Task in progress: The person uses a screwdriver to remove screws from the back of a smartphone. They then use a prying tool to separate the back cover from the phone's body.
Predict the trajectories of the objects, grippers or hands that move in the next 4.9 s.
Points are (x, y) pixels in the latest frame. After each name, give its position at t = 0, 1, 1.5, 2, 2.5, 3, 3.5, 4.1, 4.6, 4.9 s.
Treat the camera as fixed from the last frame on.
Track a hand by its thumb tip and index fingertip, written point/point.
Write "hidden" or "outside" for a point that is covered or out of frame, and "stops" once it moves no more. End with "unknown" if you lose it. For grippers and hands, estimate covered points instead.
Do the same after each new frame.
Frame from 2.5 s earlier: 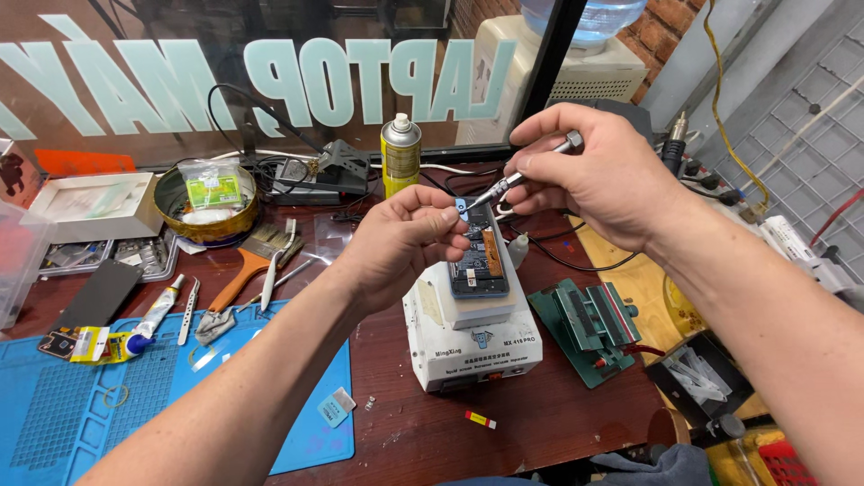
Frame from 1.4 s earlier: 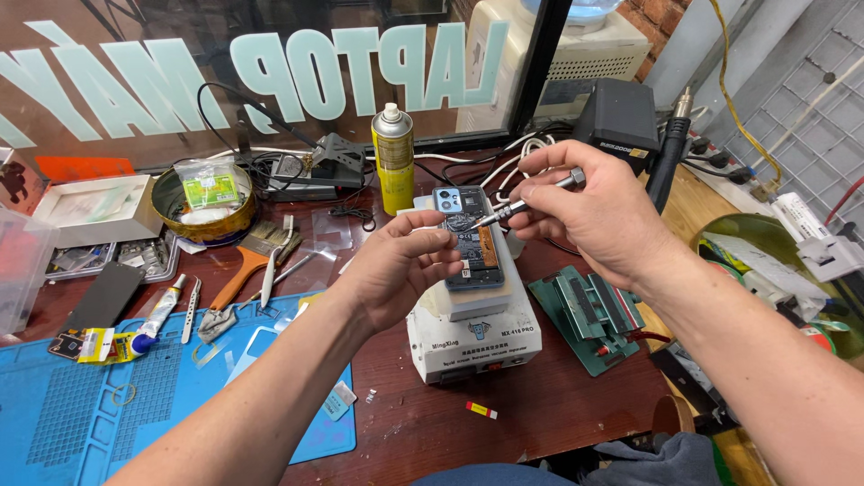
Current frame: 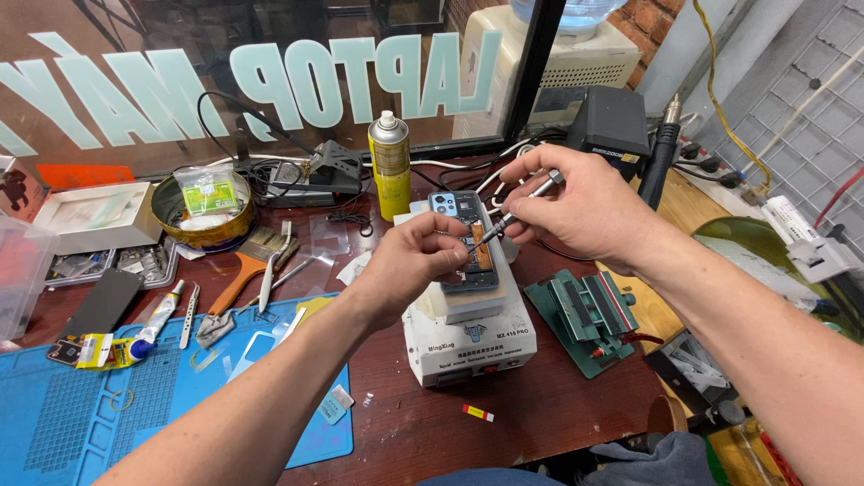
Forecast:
silver precision screwdriver: (516, 213) (495, 215) (515, 219) (514, 235) (514, 237) (503, 245) (507, 234) (510, 243) (507, 234) (508, 233)
left hand: (462, 255)/(465, 237) (459, 255)/(465, 235) (480, 260)/(493, 233) (463, 277)/(500, 234) (466, 280)/(500, 236) (471, 287)/(491, 244) (480, 314)/(483, 277) stops
right hand: (508, 200)/(500, 183) (490, 205)/(488, 196) (510, 213)/(505, 198) (511, 226)/(506, 214) (510, 226)/(503, 215) (497, 236)/(510, 222) (505, 237)/(501, 217) (499, 234)/(517, 221) (496, 231)/(495, 218) (496, 232)/(496, 214)

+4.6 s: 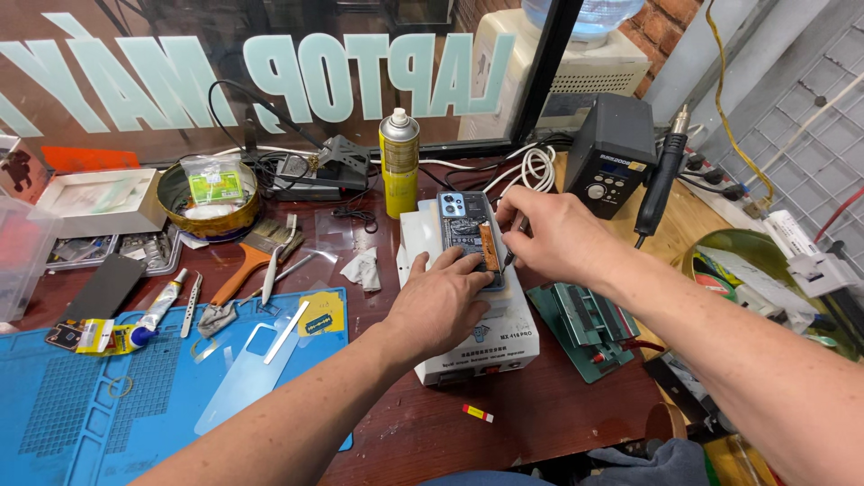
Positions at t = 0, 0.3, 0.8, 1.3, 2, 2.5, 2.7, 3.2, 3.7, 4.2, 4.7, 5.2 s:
silver precision screwdriver: (514, 236) (516, 235) (469, 216) (355, 281) (378, 273) (427, 226) (463, 228) (512, 232) (507, 204) (473, 228) (458, 239) (453, 246)
left hand: (480, 310)/(488, 278) (484, 308)/(487, 281) (405, 304)/(399, 291) (176, 368)/(171, 363) (192, 341)/(192, 344) (350, 258)/(357, 250) (384, 250)/(391, 243) (428, 248)/(433, 244) (453, 242)/(453, 234) (436, 280)/(459, 253) (447, 283)/(448, 241) (461, 283)/(437, 242)
right hand: (504, 233)/(503, 221) (504, 234)/(504, 216) (464, 210)/(465, 194) (356, 266)/(359, 261) (379, 260)/(383, 255) (430, 212)/(431, 197) (471, 211)/(467, 196) (520, 217)/(511, 203) (505, 198)/(496, 181) (471, 228)/(463, 216) (459, 236)/(450, 212) (456, 235)/(469, 221)

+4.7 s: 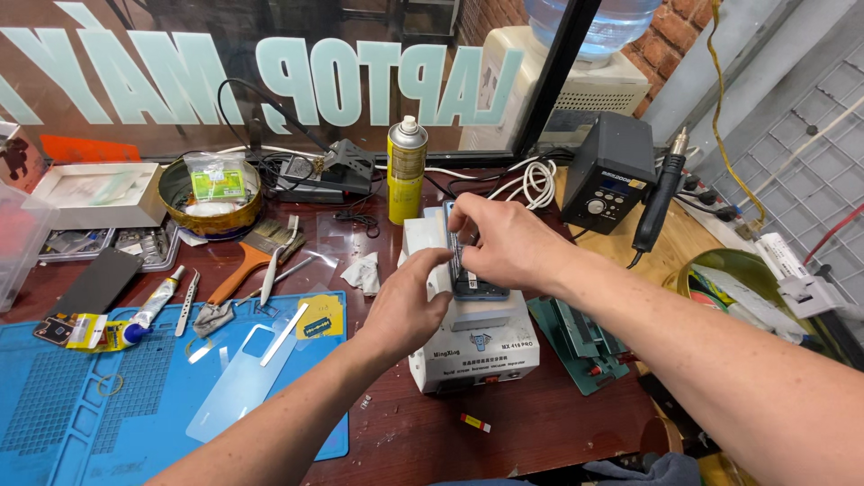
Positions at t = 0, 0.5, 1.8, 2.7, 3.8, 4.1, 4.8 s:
silver precision screwdriver: (459, 251) (453, 257) (465, 263) (375, 275) (387, 271) (419, 258) (498, 250)
left hand: (445, 294)/(448, 252) (459, 294)/(435, 252) (459, 296)/(431, 268) (139, 389)/(139, 384) (217, 335)/(216, 337) (332, 297)/(327, 296) (417, 274)/(419, 266)
right hand: (460, 248)/(452, 224) (456, 247)/(470, 233) (461, 244)/(471, 226) (363, 274)/(366, 252) (375, 262)/(379, 249) (417, 247)/(421, 231) (505, 237)/(501, 218)

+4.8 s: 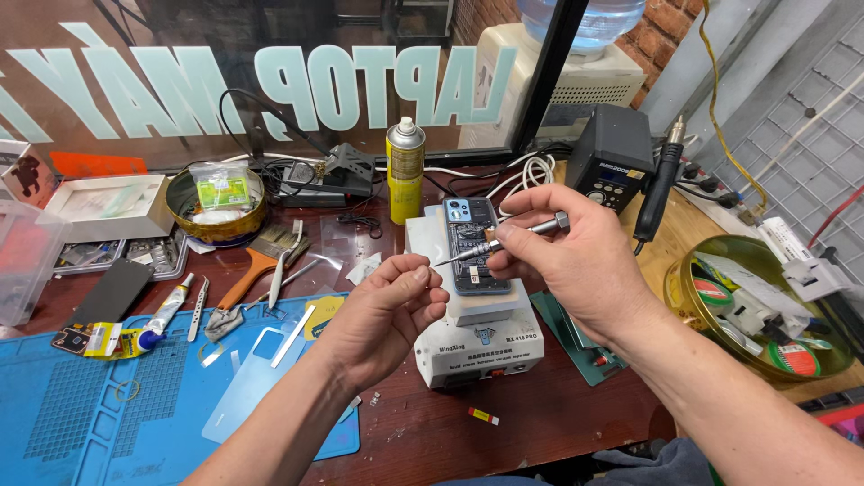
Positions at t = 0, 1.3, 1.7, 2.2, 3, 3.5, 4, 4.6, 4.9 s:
silver precision screwdriver: (499, 243) (479, 245) (471, 247) hidden hidden hidden (471, 268) (467, 252) (463, 254)
left hand: (422, 270)/(423, 263) (434, 296)/(460, 270) (442, 296)/(457, 269) (447, 299)/(454, 271) (448, 296)/(449, 272) (451, 300)/(454, 273) (449, 291)/(444, 267) (459, 292)/(451, 276) (463, 291)/(455, 277)
right hand: (506, 230)/(502, 212) (474, 250)/(464, 233) (463, 252)/(463, 231) (455, 256)/(443, 238) (456, 251)/(464, 231) (462, 248)/(466, 229) (464, 256)/(456, 241) (473, 256)/(465, 242) (468, 254)/(451, 237)

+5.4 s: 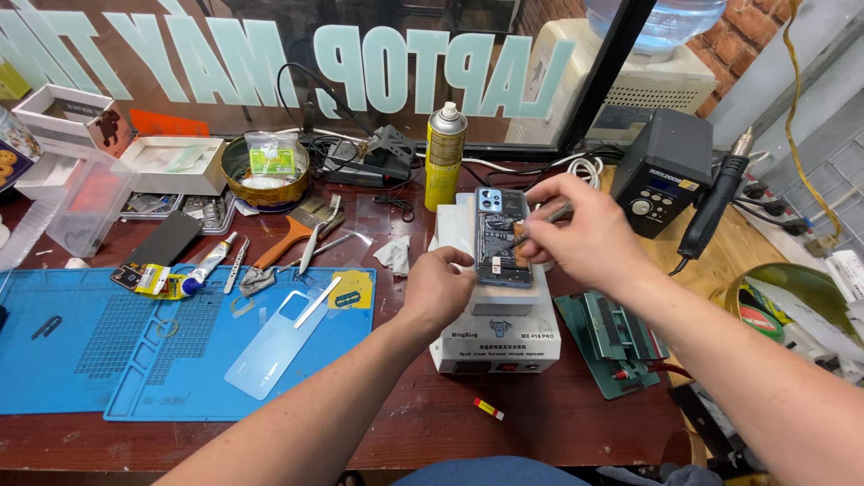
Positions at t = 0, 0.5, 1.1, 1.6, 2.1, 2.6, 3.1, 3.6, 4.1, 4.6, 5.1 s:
silver precision screwdriver: (537, 227) (567, 295) hidden hidden hidden hidden hidden hidden (468, 245) (380, 291) (386, 301)
left hand: (475, 276)/(468, 263) (477, 310)/(492, 273) (511, 284)/(480, 243) (506, 257)/(494, 229) (507, 246)/(496, 226) (515, 246)/(498, 227) (534, 247)/(511, 226) (534, 247)/(512, 235) (325, 244)/(323, 237) (260, 278)/(255, 263) (303, 344)/(270, 314)
right hand: (529, 224)/(528, 200) (565, 304)/(525, 265) (570, 284)/(522, 243) (570, 265)/(525, 223) (553, 248)/(519, 210) (565, 253)/(524, 210) (571, 260)/(522, 209) (581, 273)/(526, 216) (452, 232)/(434, 192) (375, 276)/(380, 273) (386, 288)/(388, 285)

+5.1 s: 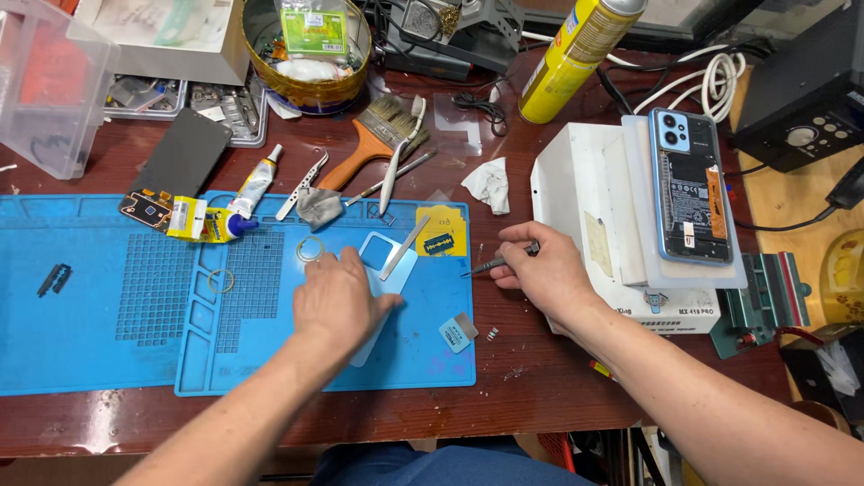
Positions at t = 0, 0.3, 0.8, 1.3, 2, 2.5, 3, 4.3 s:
silver precision screwdriver: (499, 261) (477, 265) (480, 220) (477, 269) (514, 270) (734, 213) (820, 237) (856, 205)
light blue phone back cover: (371, 297) (366, 305) (288, 272) (310, 292) (315, 313) stops
left hand: (398, 306)/(350, 268) (383, 308)/(340, 274) (284, 242)/(291, 241) (308, 271)/(307, 242) (402, 347)/(399, 339) (557, 229)/(549, 211) (654, 219)/(657, 209) (708, 234)/(742, 202)
right hand: (502, 247)/(498, 239) (479, 252)/(474, 243) (481, 214)/(473, 208) (480, 254)/(473, 242) (526, 253)/(509, 241) (783, 193)/(747, 166) outside/(850, 183) outside/(846, 164)

